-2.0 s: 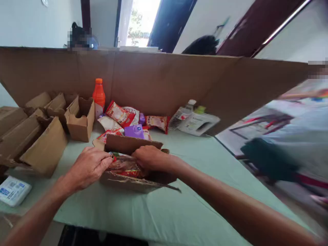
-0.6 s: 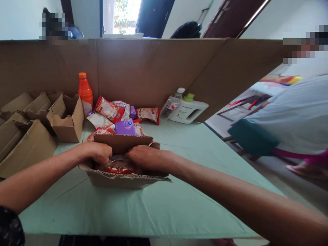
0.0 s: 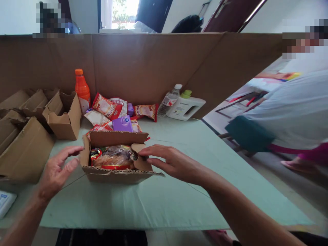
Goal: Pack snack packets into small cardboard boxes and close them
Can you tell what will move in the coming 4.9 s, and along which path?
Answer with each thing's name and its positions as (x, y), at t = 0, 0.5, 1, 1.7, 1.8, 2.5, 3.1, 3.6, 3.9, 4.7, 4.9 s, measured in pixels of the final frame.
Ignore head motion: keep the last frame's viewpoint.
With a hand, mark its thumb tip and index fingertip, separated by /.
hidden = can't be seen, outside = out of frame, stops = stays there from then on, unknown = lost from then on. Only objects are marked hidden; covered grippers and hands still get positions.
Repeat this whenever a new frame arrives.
small taped cardboard box: (118, 163) (116, 162) (114, 160) (118, 159) (117, 159) (149, 161) (229, 154) (227, 123) (219, 120) (213, 124) (213, 124)
small plain cardboard box: (65, 116) (65, 116) (65, 116) (65, 116) (65, 116) (65, 116) (65, 116) (65, 116) (65, 116) (65, 116) (71, 122)
left hand: (77, 158)/(83, 149) (90, 162)/(89, 148) (93, 161)/(92, 139) (95, 175)/(95, 155) (96, 170)/(95, 152) (118, 167)/(120, 149) (202, 139)/(216, 130) (203, 127)/(207, 112) (193, 149)/(198, 138) (73, 160)/(76, 149) (62, 178)/(65, 167)
right hand: (147, 158)/(136, 156) (144, 163)/(138, 157) (136, 161)/(127, 151) (133, 173)/(133, 153) (133, 170)/(133, 150) (166, 179)/(169, 155) (250, 172)/(270, 160) (232, 131)/(248, 128) (225, 127)/(246, 124) (137, 122)/(135, 118) (68, 129)/(67, 115)

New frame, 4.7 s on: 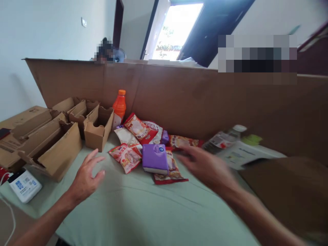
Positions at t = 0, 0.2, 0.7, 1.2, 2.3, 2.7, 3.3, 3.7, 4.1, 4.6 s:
small plain cardboard box: (99, 128) (100, 128) (113, 172) (117, 194) (144, 195) (142, 194) (141, 192) (136, 189) (130, 186) (133, 185)
purple tissue pack: (155, 158) (155, 158) (155, 158) (155, 158) (143, 179) (136, 193) (129, 190) (138, 192) (138, 192) hidden
left hand: (101, 170)/(105, 159) (86, 183)/(90, 173) (69, 192)/(62, 172) (96, 209)/(88, 184) (110, 208)/(102, 168) (109, 209)/(101, 169) (108, 204)/(104, 167) (110, 205)/(111, 178) (116, 195)/(117, 170) (113, 182)/(114, 154)
right hand: (180, 152)/(177, 147) (102, 137)/(104, 123) (128, 177)/(124, 182) (168, 230)/(155, 205) unknown

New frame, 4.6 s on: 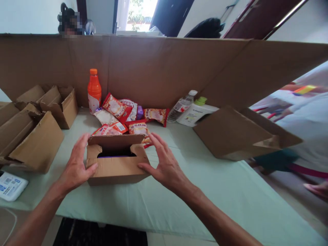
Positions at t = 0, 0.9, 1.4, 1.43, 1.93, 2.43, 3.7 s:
small plain cardboard box: (118, 161) (118, 160) (116, 167) (120, 167) (248, 202) (310, 191) hidden
left hand: (95, 161)/(89, 136) (99, 158)/(98, 146) (87, 163)/(87, 152) (91, 163)/(91, 153) (211, 176)/(209, 165) (299, 156)/(276, 143) (66, 173)/(67, 164)
right hand: (139, 161)/(145, 136) (143, 168)/(143, 146) (136, 175)/(140, 150) (140, 176)/(144, 152) (268, 231)/(299, 216) outside (126, 163)/(124, 156)

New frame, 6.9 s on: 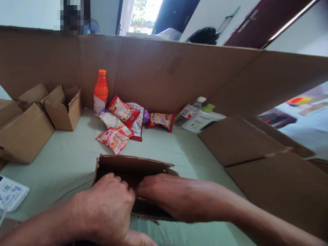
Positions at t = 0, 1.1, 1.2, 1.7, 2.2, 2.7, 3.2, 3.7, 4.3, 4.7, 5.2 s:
small cardboard box with clear tape: (134, 181) (145, 193) (146, 194) (144, 187) (138, 190) (140, 187) (135, 187) (136, 186) (133, 182) (124, 180) (180, 165)
pink and red snack packet: (113, 139) (183, 166) (143, 174) (136, 181) (126, 178) (126, 178) (126, 178) (126, 178) (127, 173) (127, 171) hidden
left hand: outside/(132, 201) (123, 214)/(120, 209) (124, 216)/(121, 210) (124, 206)/(128, 199) (104, 194)/(102, 171) (100, 195)/(104, 192) (101, 205)/(104, 208) (106, 197)/(112, 196) (104, 175)/(100, 157) (96, 177)/(93, 164) (164, 149)/(160, 127)
right hand: (153, 201)/(146, 206) (194, 174)/(206, 190) (167, 183)/(172, 198) (145, 176)/(136, 178) (166, 201)/(162, 183) (213, 212)/(189, 191) (159, 189)/(155, 186) (161, 179)/(159, 160) (161, 190)/(165, 173) (161, 188)/(161, 165) (223, 182)/(222, 167)

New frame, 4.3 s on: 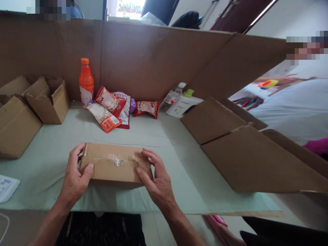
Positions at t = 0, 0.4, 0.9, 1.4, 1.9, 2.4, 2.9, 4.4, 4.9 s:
small cardboard box with clear tape: (116, 165) (112, 164) (168, 147) (172, 151) (201, 124) (207, 116) (193, 120) stops
small brown cardboard box: (49, 100) (49, 100) (49, 100) (49, 100) (49, 100) (49, 100) (49, 100) (104, 158) (110, 159)
left hand: (89, 161)/(85, 145) (83, 165)/(80, 154) (144, 133)/(141, 115) (143, 136)/(142, 131) (195, 101)/(190, 99) (200, 114)/(187, 108) (163, 152)/(162, 138) (78, 171)/(62, 152) unknown
right hand: (139, 168)/(143, 153) (140, 167)/(141, 148) (190, 156)/(193, 145) (181, 176)/(188, 149) (203, 134)/(222, 130) (202, 126)/(229, 126) (176, 155)/(179, 152) (136, 144)/(126, 142) (109, 102)/(111, 98)

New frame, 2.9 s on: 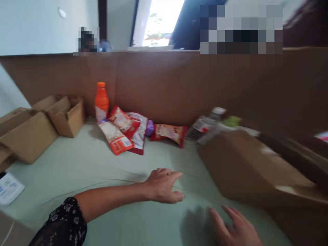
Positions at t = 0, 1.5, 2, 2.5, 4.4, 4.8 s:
small brown cardboard box: (68, 115) (105, 179) (110, 182) (116, 186) hidden (122, 193)
red-edged snack packet: (122, 120) (122, 120) (118, 118) (124, 125) (106, 194) (106, 194)
red-edged snack packet: (169, 133) (169, 133) (169, 133) hidden (175, 143) (152, 156)
left hand: (182, 197)/(182, 175) (69, 192)/(63, 165) unknown
right hand: (207, 206)/(213, 201) (139, 178)/(129, 170) (121, 120)/(124, 116) (105, 152)/(117, 157) (168, 130)/(170, 134) unknown

